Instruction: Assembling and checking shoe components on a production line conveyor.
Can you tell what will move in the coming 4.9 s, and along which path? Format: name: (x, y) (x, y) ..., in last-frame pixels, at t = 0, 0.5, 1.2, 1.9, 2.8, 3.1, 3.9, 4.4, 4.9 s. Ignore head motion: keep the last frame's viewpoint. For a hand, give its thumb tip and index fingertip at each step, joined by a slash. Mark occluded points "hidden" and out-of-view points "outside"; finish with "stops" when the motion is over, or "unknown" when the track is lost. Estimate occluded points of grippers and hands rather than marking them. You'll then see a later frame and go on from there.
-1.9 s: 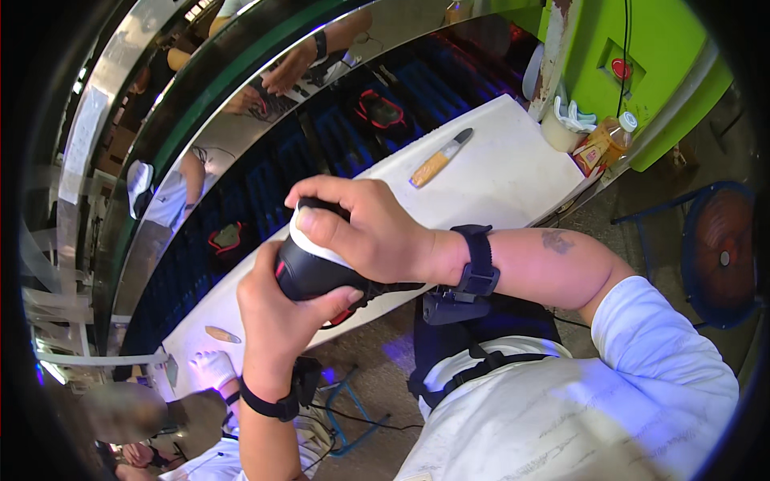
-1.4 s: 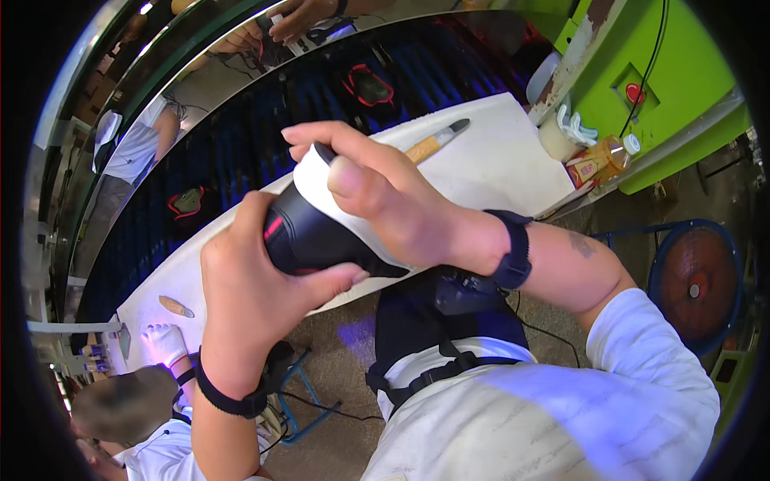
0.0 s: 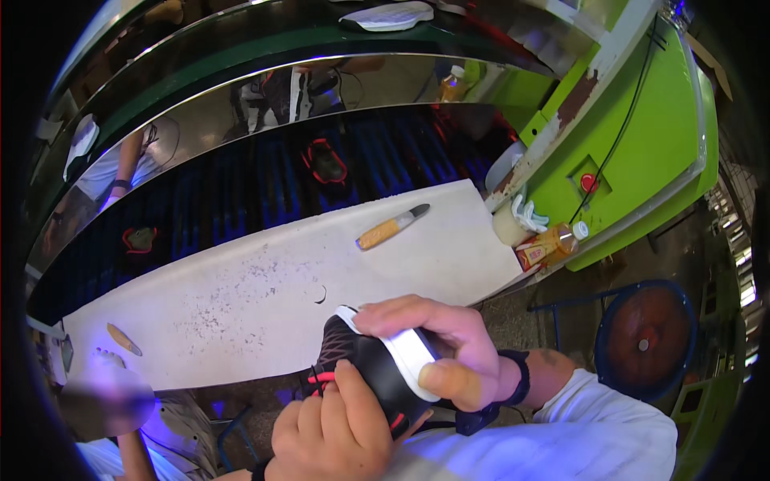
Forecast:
black sneaker with white sole: (375, 367) (382, 373) (255, 387) (257, 371) hidden hidden hidden hidden hidden
left hand: (410, 405)/(340, 367) (428, 407)/(351, 363) (258, 423)/(213, 389) (220, 352)/(204, 361) unknown
right hand: (426, 380)/(369, 321) (431, 386)/(366, 337) (310, 408)/(274, 336) (310, 404)/(271, 339) unknown

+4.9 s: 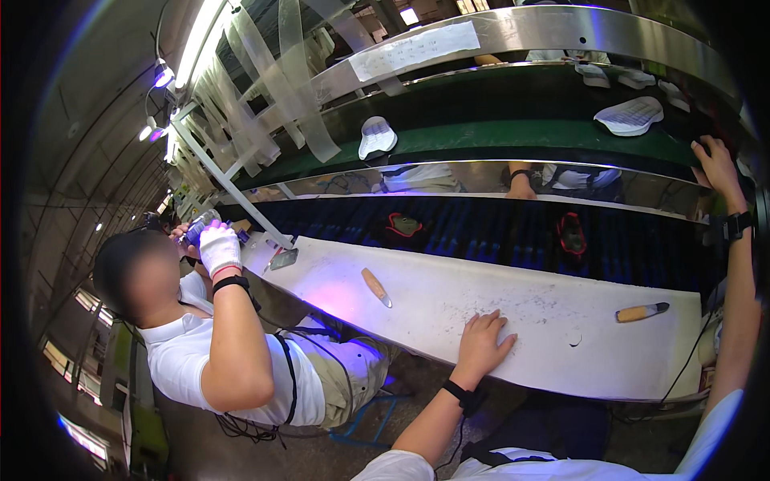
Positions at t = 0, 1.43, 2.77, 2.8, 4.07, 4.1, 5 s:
left hand: (511, 336)/(503, 319) (493, 333)/(485, 320) (492, 337)/(487, 323) (492, 337)/(487, 323) (492, 336)/(486, 323) (492, 336)/(486, 323) (497, 331)/(488, 320)
right hand: (698, 144)/(704, 138) (683, 148)/(694, 144) (686, 150)/(698, 148) (686, 150)/(698, 148) (687, 151)/(697, 147) (686, 151)/(697, 145) (640, 321)/(637, 306)

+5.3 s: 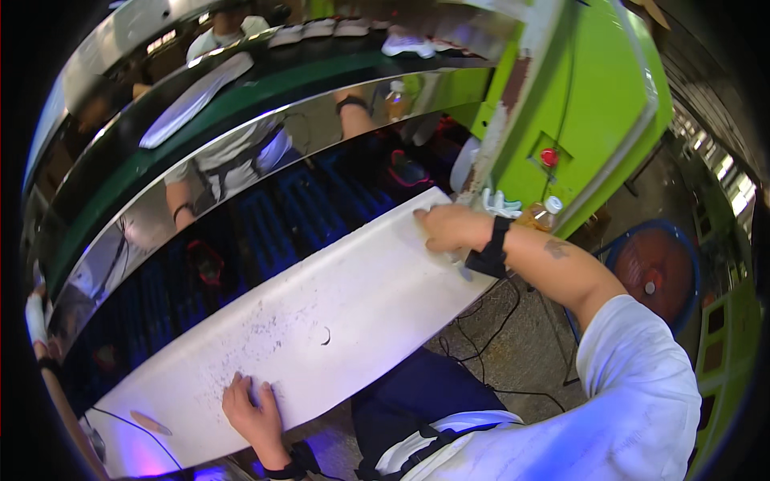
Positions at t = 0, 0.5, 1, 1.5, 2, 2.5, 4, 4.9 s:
wooden-handled knife: (438, 234) (446, 249) stops
black and pink shoe upper on a last: (409, 171) (416, 174) (367, 163) (310, 380) (312, 377) (307, 359) (391, 407) (408, 374)
white sole with black tread: (408, 43) (408, 43) (408, 43) (408, 43) (383, 37) (449, 251) (464, 424) (459, 414)
left hand: (263, 392)/(246, 385) (271, 396)/(251, 387) (271, 389)/(252, 382) (338, 401)/(284, 377) (332, 389)/(282, 370) (364, 412)/(360, 390) (446, 478)/(386, 475) (469, 425)/(429, 440)
right hand: (433, 237)/(419, 208) (389, 177)/(389, 150) (357, 204)/(334, 172) (335, 86)/(328, 56) (389, 50)/(396, 46) (533, 217)/(520, 202) (462, 465)/(462, 419) (466, 391)/(428, 377)

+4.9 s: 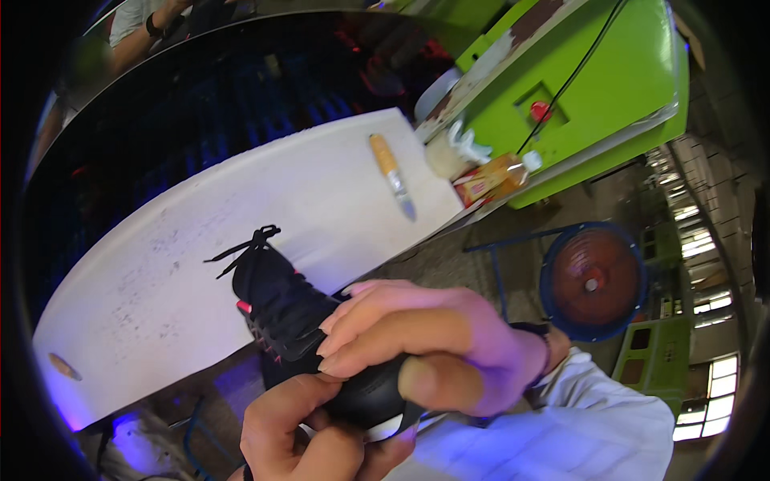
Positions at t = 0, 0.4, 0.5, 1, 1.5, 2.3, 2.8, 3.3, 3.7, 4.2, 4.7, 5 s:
black and pink shoe upper on a last: (319, 337) (334, 297) (337, 296) (336, 278) (335, 291) (340, 256) (218, 422) (254, 402) (264, 399) (240, 396) (257, 385) (270, 377)
white sole with black tread: (391, 427) (386, 359) (386, 353) (376, 328) (373, 346) (379, 282) (257, 453) (311, 455) (327, 462) (301, 467) (322, 440) (325, 354)
left hand: (397, 421)/(341, 440) (364, 363)/(334, 365) (365, 355)/(334, 356) (359, 344)/(327, 336) (375, 351)/(334, 346) (367, 304)/(341, 300) (296, 479)/(153, 416) outside/(206, 474) outside/(212, 479) outside/(210, 477) outside/(220, 462) outside/(253, 471)
right hand: (404, 391)/(346, 353) (444, 263)/(381, 291) (449, 254)/(387, 284) (471, 214)/(413, 242) (474, 241)/(412, 267) (405, 266)/(418, 212) outside/(211, 389) (319, 463)/(318, 425) (330, 474)/(339, 450) (312, 475)/(295, 442) (317, 455)/(319, 412) (335, 451)/(342, 433)

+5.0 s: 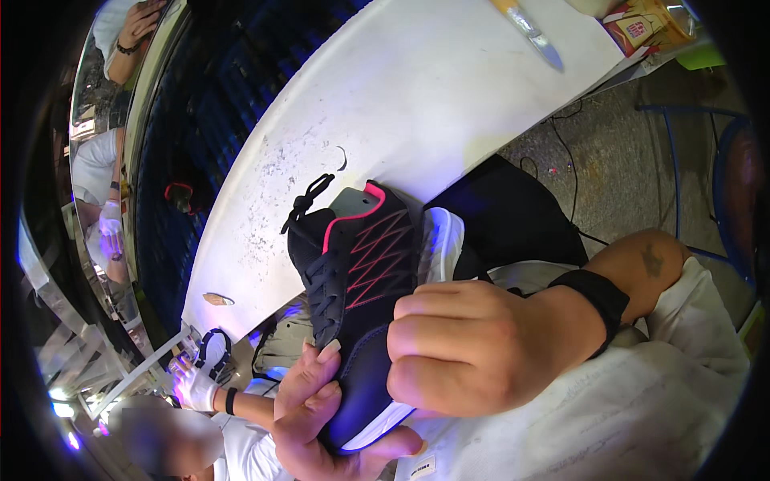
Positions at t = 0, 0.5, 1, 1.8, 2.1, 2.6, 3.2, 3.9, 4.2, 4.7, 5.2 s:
black and pink shoe upper on a last: (361, 301) (353, 289) (325, 294) (314, 271) (307, 267) (323, 211) (229, 259) (235, 254) (219, 242) (259, 268) (303, 270)
white sole with black tread: (436, 265) (428, 256) (353, 376) (336, 333) (320, 332) (348, 250) (241, 209) (204, 192) (194, 190) (272, 182) (304, 197)
left hand: (429, 442)/(323, 399) (408, 443)/(323, 400) (371, 407)/(283, 360) (348, 397)/(248, 329) (319, 344)/(256, 292) (270, 265)/(305, 272) (284, 257)/(202, 217) (285, 265)/(207, 227) (298, 239)/(200, 210) (372, 277)/(232, 194) (407, 288)/(243, 203)
right hand: (412, 389)/(423, 373) (392, 391)/(403, 362) (371, 374)/(357, 337) (348, 304)/(348, 289) (328, 302)/(332, 297) (361, 172)/(365, 142) (144, 257)/(162, 130) (158, 180)/(171, 131) (120, 241)/(158, 144) (93, 320)/(171, 107) (226, 240)/(217, 164)

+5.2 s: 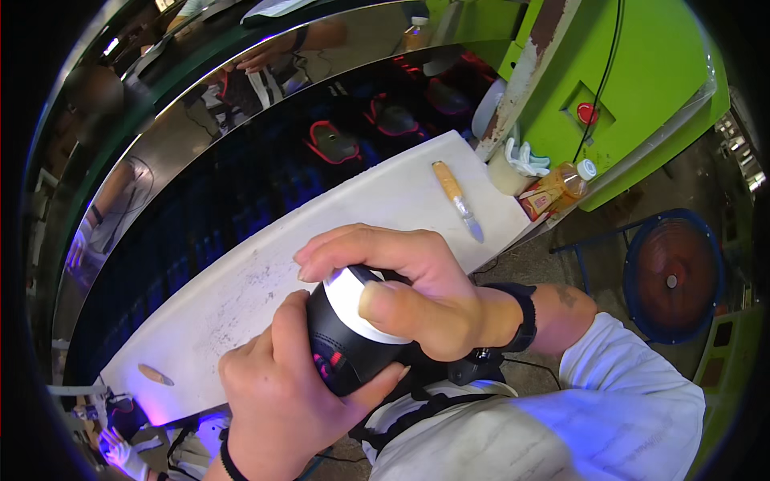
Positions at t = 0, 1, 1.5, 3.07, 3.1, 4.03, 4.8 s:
wooden-handled knife: (457, 200) (457, 200) (457, 200) (234, 344) (231, 342) (286, 303) (380, 227)
black and pink shoe upper on a last: (351, 339) (265, 326) (296, 391) (280, 403) (279, 406) (277, 376) (296, 345)
white sole with black tread: (361, 303) (307, 295) (329, 425) (310, 419) (309, 420) (295, 400) (314, 371)
left hand: (388, 367)/(310, 298) (216, 319)/(216, 273) (343, 457)/(261, 411) (328, 440)/(248, 374) (329, 440)/(249, 376) (301, 411)/(257, 346) (284, 413)/(232, 357)
right hand: (364, 306)/(315, 271) (335, 336)/(323, 235) (350, 401)/(310, 336) (200, 355)/(231, 387) (201, 345)/(230, 382) (278, 211)/(241, 263) (364, 251)/(357, 218)

